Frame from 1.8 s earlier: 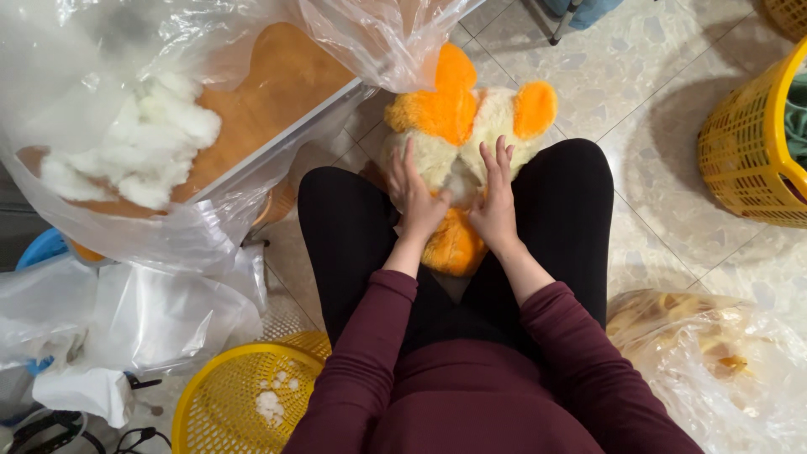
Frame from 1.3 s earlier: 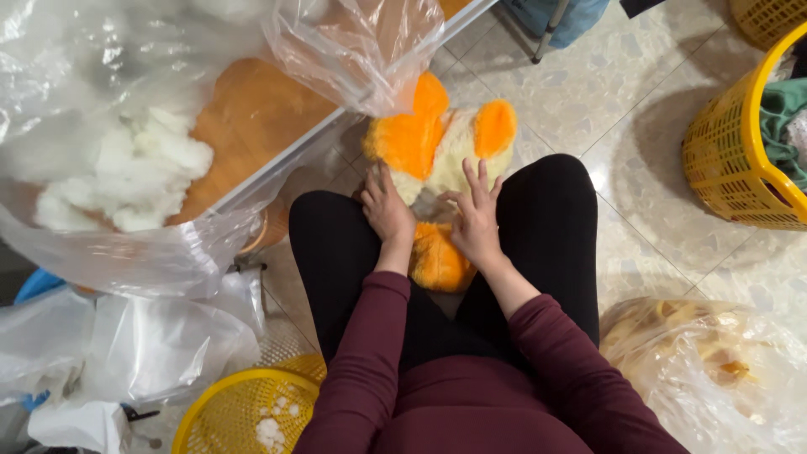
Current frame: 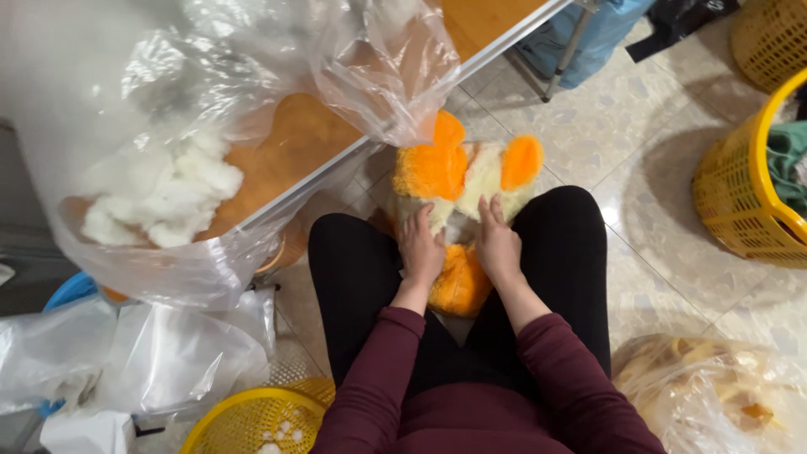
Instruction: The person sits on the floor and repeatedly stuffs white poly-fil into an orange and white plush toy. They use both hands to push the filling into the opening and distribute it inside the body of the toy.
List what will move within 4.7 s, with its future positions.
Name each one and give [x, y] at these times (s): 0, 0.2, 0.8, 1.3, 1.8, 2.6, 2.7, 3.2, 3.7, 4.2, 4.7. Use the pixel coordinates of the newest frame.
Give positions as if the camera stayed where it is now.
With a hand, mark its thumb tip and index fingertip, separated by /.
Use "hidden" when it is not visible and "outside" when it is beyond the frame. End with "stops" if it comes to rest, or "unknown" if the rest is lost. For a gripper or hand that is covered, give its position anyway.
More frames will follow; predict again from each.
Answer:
clump of white poly-fil: hidden hidden hidden [247, 158] [316, 126] hidden hidden hidden hidden hidden hidden
left hand: [443, 231]/[431, 206] [450, 231]/[434, 206] [322, 179]/[289, 166] [235, 166]/[260, 161] [333, 146]/[317, 144] [468, 262]/[466, 259] [466, 277]/[465, 273] [481, 269]/[479, 238] [479, 278]/[477, 264] [484, 296]/[482, 281] [459, 251]/[460, 237]
right hand: [483, 231]/[485, 200] [479, 228]/[481, 202] [476, 224]/[477, 206] [475, 226]/[474, 207] [474, 226]/[474, 205] [478, 229]/[473, 208] [478, 229]/[472, 208] [477, 225]/[471, 204] [477, 228]/[469, 209] [469, 248]/[467, 210] [481, 246]/[472, 200]

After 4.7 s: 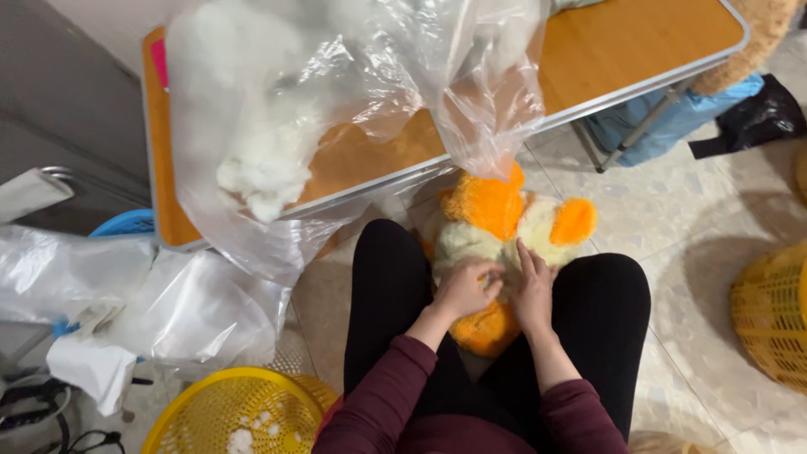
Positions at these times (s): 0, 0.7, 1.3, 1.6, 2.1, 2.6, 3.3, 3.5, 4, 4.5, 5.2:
clear plastic bag of white poly-fil: [284, 95] [286, 95] [301, 99] [302, 104] [304, 101] [303, 89] [284, 123] stops
clump of white poly-fil: hidden hidden hidden hidden hidden hidden [427, 180] [461, 220] [478, 250] [495, 278] hidden
left hand: [498, 283]/[502, 270] [306, 165]/[249, 157] [395, 174]/[392, 149] [419, 163]/[398, 134] [462, 154]/[429, 109] [427, 150]/[387, 111] [418, 174]/[405, 162] [441, 215]/[445, 199] [512, 287]/[512, 287] [494, 299]/[509, 264] [480, 300]/[480, 302]
right hand: [516, 285]/[519, 239] [519, 289]/[512, 242] [519, 287]/[512, 242] [517, 290]/[508, 244] [511, 288]/[507, 242] [502, 291]/[510, 240] [516, 277]/[509, 243] [513, 274]/[512, 245] [518, 278]/[514, 239] [521, 269]/[528, 236] [513, 274]/[511, 244]

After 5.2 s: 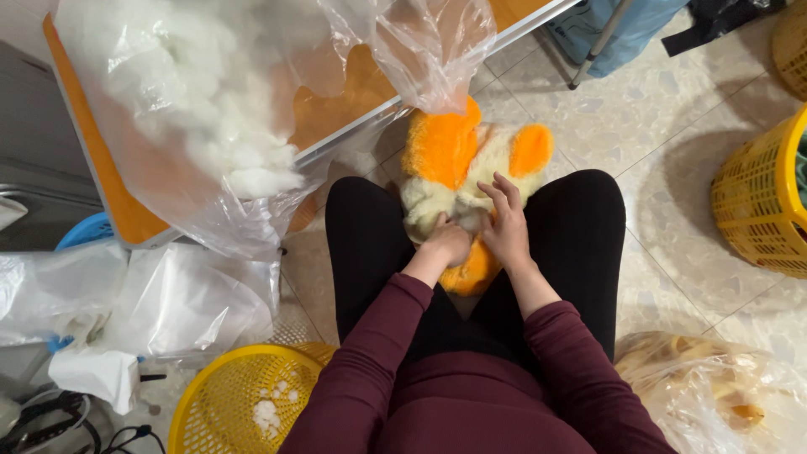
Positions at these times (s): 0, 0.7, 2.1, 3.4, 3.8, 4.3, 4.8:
left hand: [461, 248]/[462, 251] [463, 200]/[417, 165] [428, 205]/[414, 177] [467, 234]/[458, 233] [460, 213]/[452, 217] stops
right hand: [487, 217]/[480, 186] [475, 224]/[466, 195] [481, 227]/[465, 201] [488, 215]/[491, 212] [489, 213]/[482, 188] [518, 188]/[529, 145] [515, 200]/[533, 141]

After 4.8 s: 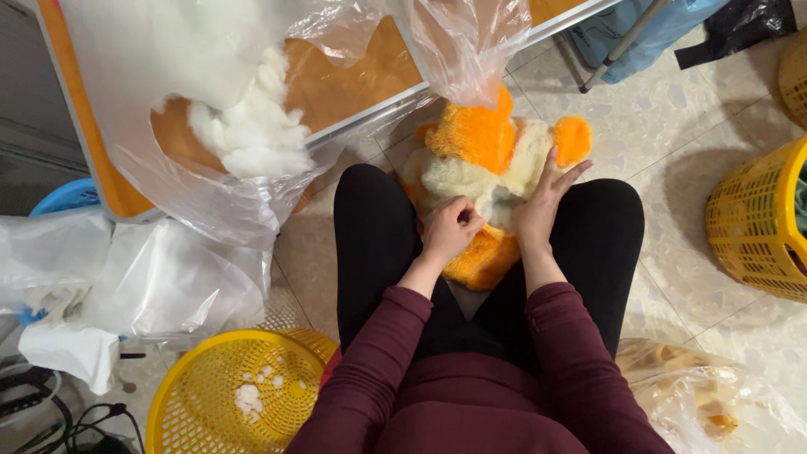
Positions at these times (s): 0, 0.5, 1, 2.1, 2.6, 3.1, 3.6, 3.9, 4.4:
orange and white plush toy: [488, 184] [488, 185] [482, 184] [470, 157] [479, 169] [484, 172] [485, 172] [486, 171] [488, 179]
clear plastic bag of white poly-fil: [217, 69] [217, 69] [217, 69] [217, 74] [268, 74] [244, 91] [245, 88] [243, 84] [256, 81]
left hand: [478, 215]/[469, 218] [473, 206]/[464, 210] [468, 196]/[458, 204] [470, 188]/[462, 198] [479, 194]/[473, 197] [480, 195]/[473, 193] [483, 193]/[473, 202] [482, 193]/[473, 203] [485, 201]/[476, 204]
right hand: [528, 205]/[554, 146] [521, 199]/[527, 160] [509, 204]/[509, 170] [271, 159]/[250, 142] [392, 63]/[390, 66] [345, 154]/[331, 130] [348, 133]/[371, 107] [336, 164]/[333, 134] [411, 116]/[413, 99]

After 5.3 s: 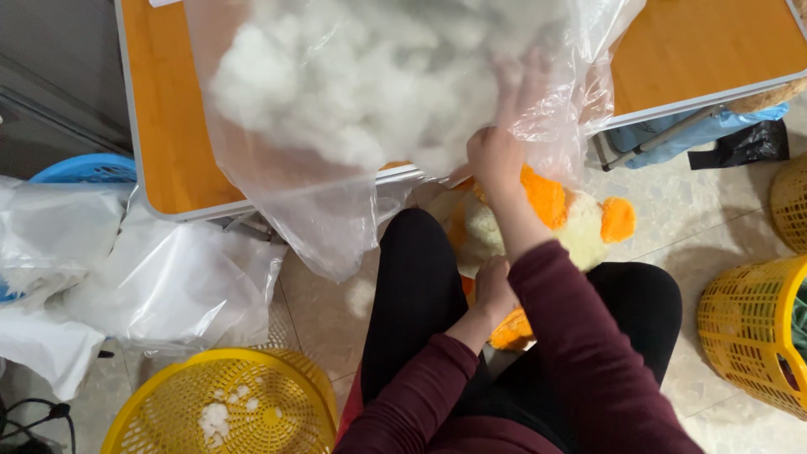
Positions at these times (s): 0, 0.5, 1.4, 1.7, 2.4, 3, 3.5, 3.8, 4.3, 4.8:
orange and white plush toy: [532, 245] [536, 249] [529, 246] [531, 250] [535, 252] [538, 250] [541, 248] [542, 243] [550, 251] [563, 251]
clear plastic bag of white poly-fil: [372, 88] [365, 98] [353, 85] stops
left hand: [524, 284]/[513, 269] [516, 269]/[516, 274] [519, 255]/[508, 266] [518, 259]/[507, 266] [525, 259]/[512, 269] [528, 260]/[516, 269] [525, 263]/[513, 270] [527, 261]/[514, 268] [523, 257]/[512, 265] [533, 245]/[525, 224]
right hand: [485, 121]/[509, 72] [440, 172]/[446, 150] [550, 257]/[557, 255] [520, 289]/[514, 287] [494, 319]/[511, 300] [524, 281]/[586, 249] [536, 266]/[576, 233] [542, 263]/[572, 215] [553, 262]/[562, 264] [554, 262]/[558, 265]

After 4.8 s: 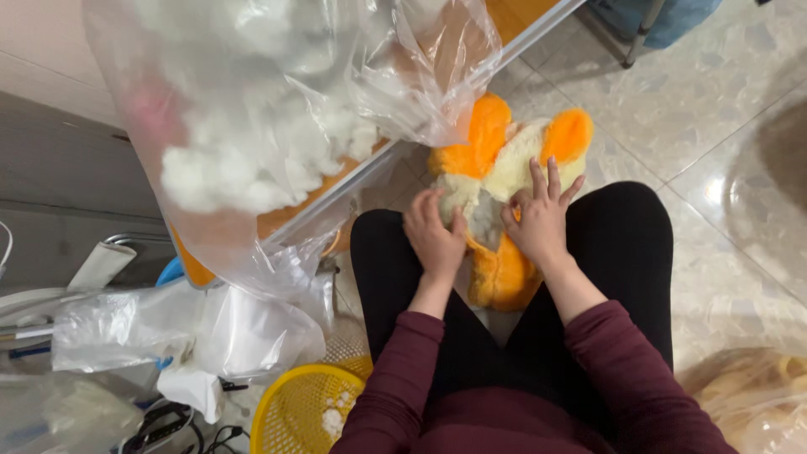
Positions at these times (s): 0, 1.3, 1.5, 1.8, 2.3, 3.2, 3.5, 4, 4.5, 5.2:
clump of white poly-fil: hidden hidden hidden [335, 161] [359, 188] [484, 211] [482, 209] [492, 214] hidden hidden
left hand: [458, 208]/[441, 191] [410, 142]/[387, 108] [390, 135]/[375, 120] [343, 173]/[315, 160] [370, 198]/[339, 183] [475, 233]/[477, 205] [489, 231]/[482, 234] [494, 218]/[490, 199] [499, 238]/[476, 253] [466, 202]/[446, 184]
right hand: [507, 210]/[515, 210] [507, 209]/[515, 210] [507, 208]/[515, 209] [506, 207]/[514, 209] [505, 205]/[514, 206] [507, 203]/[513, 201] [505, 205]/[514, 206] [509, 204]/[515, 204] [514, 195]/[521, 197] [509, 210]/[514, 210]

